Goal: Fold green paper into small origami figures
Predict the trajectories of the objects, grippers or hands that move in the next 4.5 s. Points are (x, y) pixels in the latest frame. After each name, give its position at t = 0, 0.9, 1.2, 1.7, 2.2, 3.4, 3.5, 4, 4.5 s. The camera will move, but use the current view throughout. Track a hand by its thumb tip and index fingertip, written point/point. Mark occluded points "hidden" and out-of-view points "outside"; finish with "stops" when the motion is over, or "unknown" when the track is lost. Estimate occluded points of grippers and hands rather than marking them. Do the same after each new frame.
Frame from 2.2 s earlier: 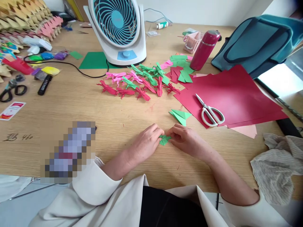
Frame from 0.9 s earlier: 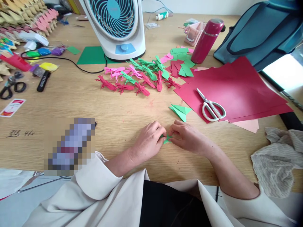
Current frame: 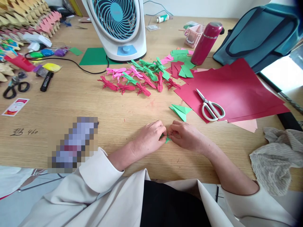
left hand: (164, 135)/(163, 138) (161, 136)/(164, 139) (162, 137)/(164, 139) (163, 140)/(167, 140) (163, 142)/(168, 139) (163, 145)/(170, 139) (162, 145)/(170, 139) (164, 150)/(168, 137) (164, 151)/(169, 137)
right hand: (172, 135)/(172, 138) (170, 136)/(169, 137) (173, 136)/(172, 139) (178, 142)/(172, 142) (179, 141)/(172, 139) (181, 142)/(173, 140) (182, 142)/(173, 140) (182, 140)/(173, 140) (174, 140)/(172, 139)

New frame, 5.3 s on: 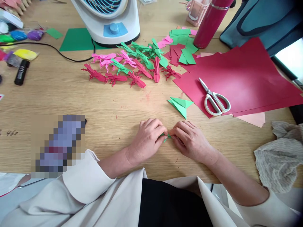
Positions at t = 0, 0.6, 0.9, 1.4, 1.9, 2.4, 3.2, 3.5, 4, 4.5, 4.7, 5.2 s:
left hand: (166, 136)/(166, 136) (164, 135)/(165, 137) (165, 135)/(165, 137) (163, 134)/(164, 136) (164, 134)/(165, 136) (163, 135)/(165, 136) (163, 135)/(164, 136) (159, 137)/(165, 137) (159, 144)/(167, 138) stops
right hand: (172, 136)/(172, 138) (172, 137)/(171, 138) (171, 135)/(172, 138) (175, 136)/(174, 138) (178, 141)/(168, 138) (178, 141)/(170, 139) (177, 141)/(169, 140) (177, 141)/(170, 141) (177, 141)/(170, 140) (175, 142)/(171, 140) (176, 143)/(172, 141) (178, 139)/(175, 138)

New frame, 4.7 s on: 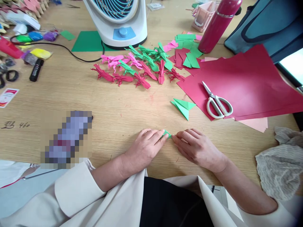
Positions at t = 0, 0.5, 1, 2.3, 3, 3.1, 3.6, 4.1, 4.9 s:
small folded green paper: (167, 134) (167, 135) (172, 135) (166, 123) (167, 124) (167, 124) (167, 122) (167, 123) (169, 131)
left hand: (161, 144)/(168, 136) (161, 143)/(168, 136) (169, 135)/(165, 136) (163, 121)/(164, 120) (168, 122)/(163, 125) (169, 121)/(163, 125) (167, 118)/(161, 123) (165, 117)/(161, 123) (164, 131)/(166, 132)
right hand: (178, 142)/(173, 141) (179, 139)/(176, 138) (178, 138)/(175, 137) (166, 124)/(167, 122) (162, 126)/(167, 127) (163, 126)/(168, 128) (164, 127)/(168, 127) (165, 126)/(171, 129) (174, 130)/(172, 127)

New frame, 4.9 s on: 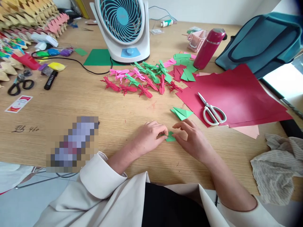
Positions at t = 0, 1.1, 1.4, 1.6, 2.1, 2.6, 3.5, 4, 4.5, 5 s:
left hand: (165, 136)/(166, 137) (162, 135)/(162, 138) (161, 136)/(161, 138) (161, 136)/(160, 138) (159, 135)/(159, 137) (160, 135)/(160, 137) (158, 141)/(163, 137) (159, 141)/(162, 137) (159, 141)/(162, 138) (163, 135)/(161, 137)
right hand: (174, 135)/(172, 132) (168, 138)/(167, 139) (168, 137)/(167, 139) (168, 137)/(167, 139) (169, 137)/(167, 139) (172, 140)/(164, 141) (171, 140)/(167, 144) (173, 142)/(167, 143) (177, 141)/(172, 148) (175, 139)/(169, 141)

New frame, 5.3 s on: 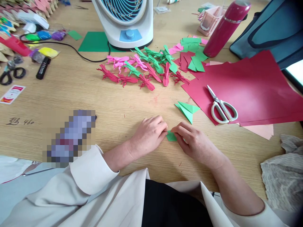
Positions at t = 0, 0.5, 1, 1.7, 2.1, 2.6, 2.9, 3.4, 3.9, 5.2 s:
small folded green paper: (171, 136) (176, 133) (177, 131) (180, 127) (180, 127) (179, 126) (178, 126) (181, 128) (179, 129) (178, 127)
left hand: (166, 131)/(164, 133) (171, 130)/(170, 133) (178, 126)/(173, 127) (178, 127)/(176, 126) (176, 127)/(173, 127) (175, 127)/(173, 126) (173, 127)/(173, 126) (175, 128)/(175, 127) (174, 127)/(174, 126) (180, 125)/(174, 126)
right hand: (178, 135)/(171, 136) (174, 134)/(174, 134) (174, 130)/(178, 128) (178, 129)/(181, 133) (182, 129)/(181, 132) (182, 128)/(182, 132) (181, 129)/(181, 132) (179, 129)/(178, 131) (176, 129)/(177, 132) (179, 126)/(180, 127)

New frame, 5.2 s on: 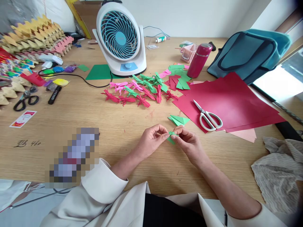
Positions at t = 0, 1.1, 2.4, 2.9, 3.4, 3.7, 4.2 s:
small folded green paper: (171, 137) (166, 141) (164, 135) (165, 135) stops

